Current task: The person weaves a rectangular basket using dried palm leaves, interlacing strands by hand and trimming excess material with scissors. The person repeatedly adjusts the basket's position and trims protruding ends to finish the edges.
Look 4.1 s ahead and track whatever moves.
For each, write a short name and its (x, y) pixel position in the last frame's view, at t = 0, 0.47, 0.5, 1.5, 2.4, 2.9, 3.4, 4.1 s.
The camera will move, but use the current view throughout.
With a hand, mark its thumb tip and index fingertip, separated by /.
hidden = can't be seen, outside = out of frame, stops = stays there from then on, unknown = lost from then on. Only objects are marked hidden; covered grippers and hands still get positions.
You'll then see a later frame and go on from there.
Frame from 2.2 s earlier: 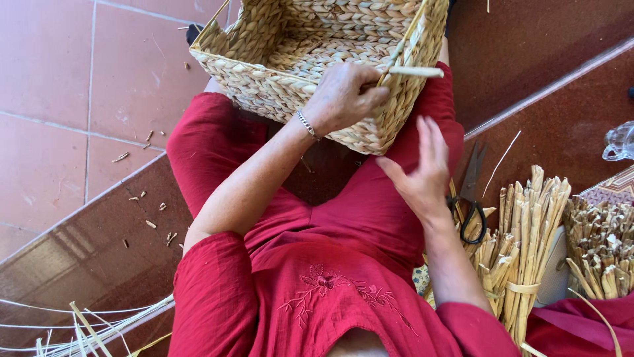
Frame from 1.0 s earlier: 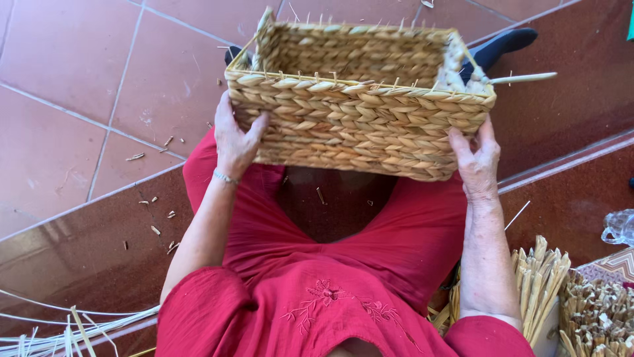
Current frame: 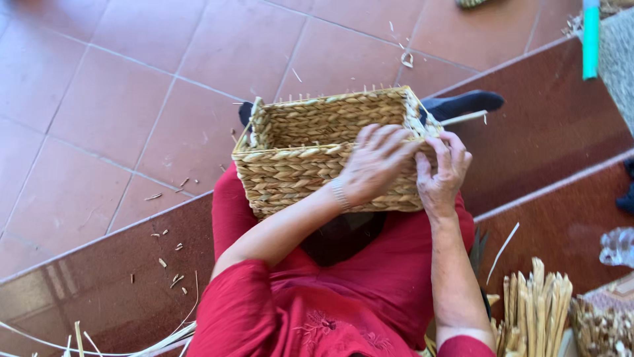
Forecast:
rectangular woven basket: (332, 151) (326, 167) (325, 166) (323, 146) (349, 135) (365, 136) (363, 138) (353, 144)
left hand: (397, 167)/(411, 146) (402, 156)/(409, 145) (400, 155)/(408, 144) (383, 144)/(397, 128) (361, 140)/(372, 119) (370, 153)/(389, 130) (364, 159)/(387, 139) (362, 163)/(373, 138)
right hand: (421, 157)/(430, 140) (411, 158)/(415, 146) (410, 157)/(414, 145) (402, 149)/(401, 130) (409, 152)/(410, 130) (407, 154)/(408, 131) (411, 161)/(394, 142) (402, 153)/(389, 134)

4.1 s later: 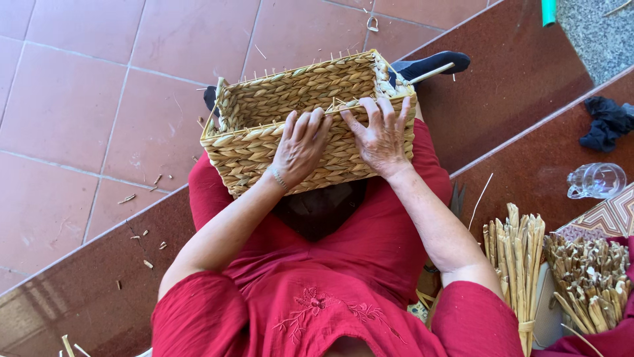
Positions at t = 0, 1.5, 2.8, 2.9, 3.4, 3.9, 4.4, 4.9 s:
rectangular woven basket: (307, 124) (331, 130) (334, 130) (334, 131) (327, 128) stops
left hand: (321, 142)/(326, 115) (303, 138)/(309, 124) (294, 159)/(301, 134) (291, 160)/(299, 136) (256, 164)/(258, 144) (259, 171)/(266, 145) (265, 166)/(267, 141) (249, 182)/(231, 159)
right hand: (359, 126)/(342, 109) (346, 139)/(337, 122) (326, 147)/(312, 134) (326, 147)/(312, 134) (303, 154)/(290, 137) (303, 154)/(284, 142) (305, 155)/(286, 141) (304, 156)/(279, 144)

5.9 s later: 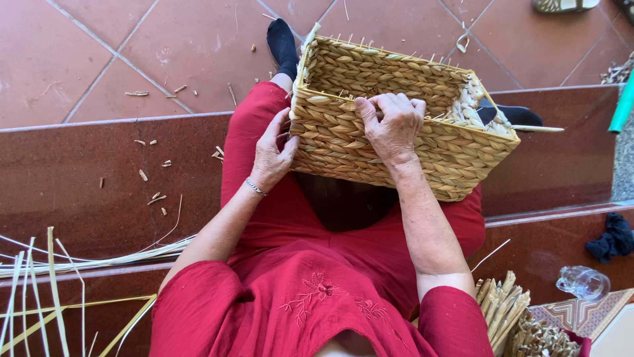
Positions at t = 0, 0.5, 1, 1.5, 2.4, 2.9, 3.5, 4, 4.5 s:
rectangular woven basket: (396, 115) (372, 139) (417, 180) (454, 191) (439, 178) (472, 176) (472, 170) (466, 171) (472, 180)
black-handled metal scissors: hidden hidden (597, 300) (597, 300) (597, 300) (597, 300) (515, 286) (614, 301) outside
left hand: (294, 136)/(287, 108) (276, 127)/(263, 92) (332, 210)/(328, 170) (467, 207)/(502, 197) (470, 195)/(502, 186) (498, 194)/(533, 183) (485, 196)/(509, 192) (478, 196)/(498, 191) (490, 203)/(510, 199)
right hand: (355, 98)/(368, 106) (512, 117)/(488, 133) (541, 191)/(537, 179) (496, 219)/(518, 209) (481, 214)/(490, 203) (468, 260)/(474, 257) (441, 303)/(457, 300) (473, 301)/(496, 302) (480, 274)/(511, 263)

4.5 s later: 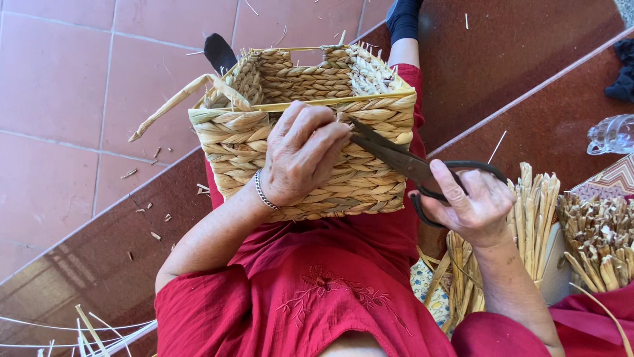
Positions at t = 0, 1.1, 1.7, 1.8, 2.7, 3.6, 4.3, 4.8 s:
rectangular woven basket: (307, 131) (291, 135) (280, 130) (280, 132) (293, 122) (303, 124) (293, 118) (295, 111)
black-handled metal scissors: (414, 167) (453, 174) (416, 178) (400, 183) stops
left hand: (343, 136)/(344, 126) (184, 73)/(176, 62) (207, 114)/(209, 92) (203, 118)/(207, 98) (206, 145)/(201, 124) (227, 106)/(218, 95) (232, 146)/(222, 140) (244, 160)/(238, 162)
right hand: (419, 188)/(434, 161) (455, 181)/(473, 170) (437, 193)/(450, 181) (447, 171)/(453, 166) (247, 143)/(223, 124) (374, 120)/(395, 85) (364, 145)/(385, 111) (355, 192)/(378, 166)

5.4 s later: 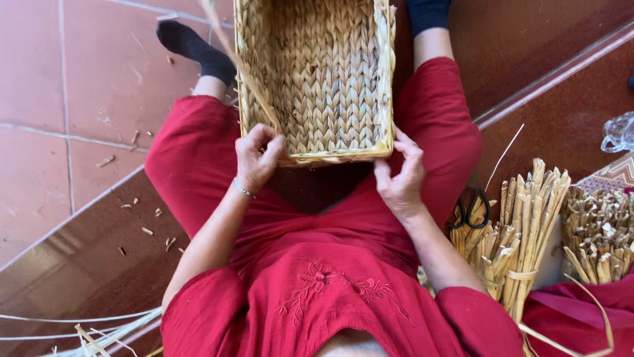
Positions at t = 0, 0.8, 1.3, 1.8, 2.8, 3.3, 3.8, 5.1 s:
rectangular woven basket: (315, 74) (335, 102) (309, 93) stops
black-handled metal scissors: (470, 196) (472, 188) (489, 134) (381, 78) (384, 60) (365, 114) (350, 89) (348, 105)
left hand: (280, 132)/(275, 138) (265, 140)/(261, 149) (317, 87)/(315, 89) (362, 16)/(359, 21) (349, 27)/(352, 31) (356, 35)/(357, 40) (355, 40)/(356, 44) (340, 34)/(343, 43)
right hand: (382, 154)/(396, 140) (467, 199)/(483, 186) (497, 163)/(475, 147) (423, 93)/(386, 95) (414, 85)/(396, 78) (392, 127)/(382, 115) (378, 87)/(366, 112) (376, 116)/(366, 123)

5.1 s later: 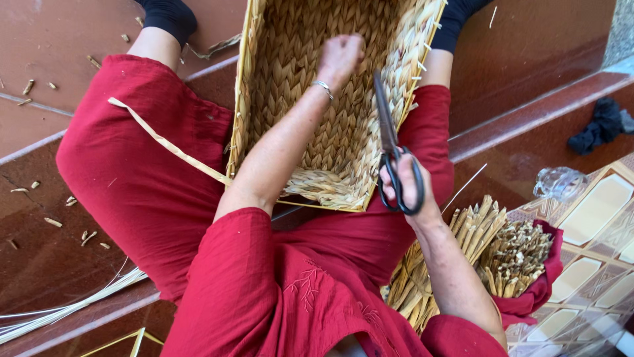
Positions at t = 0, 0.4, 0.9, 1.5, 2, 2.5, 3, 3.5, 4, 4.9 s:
rectangular woven basket: (329, 101) (329, 101) (310, 98) (312, 99) (316, 96) (314, 92) (328, 102) (362, 115) (365, 123) (365, 123)
black-handled metal scissors: (389, 141) (482, 181) (413, 172) (403, 166) (404, 160) (432, 174) (443, 175) (422, 181) (419, 185) (414, 184)
left hand: (359, 45)/(358, 54) (379, 88)/(383, 80) (383, 97)/(393, 97) (387, 100)/(394, 99) (392, 100)/(393, 100) (376, 94)/(377, 58) (366, 146)/(381, 95) (354, 161)/(374, 98) (367, 146)/(374, 103) (361, 138)/(373, 97)
right hand: (409, 156)/(387, 155) (481, 200)/(466, 180) (396, 200)/(423, 178) (390, 191)/(413, 169) (387, 186)/(416, 160) (415, 193)/(432, 174) (426, 207)/(456, 177) (422, 215)/(436, 189) (424, 217)/(435, 194) (416, 219)/(430, 192)

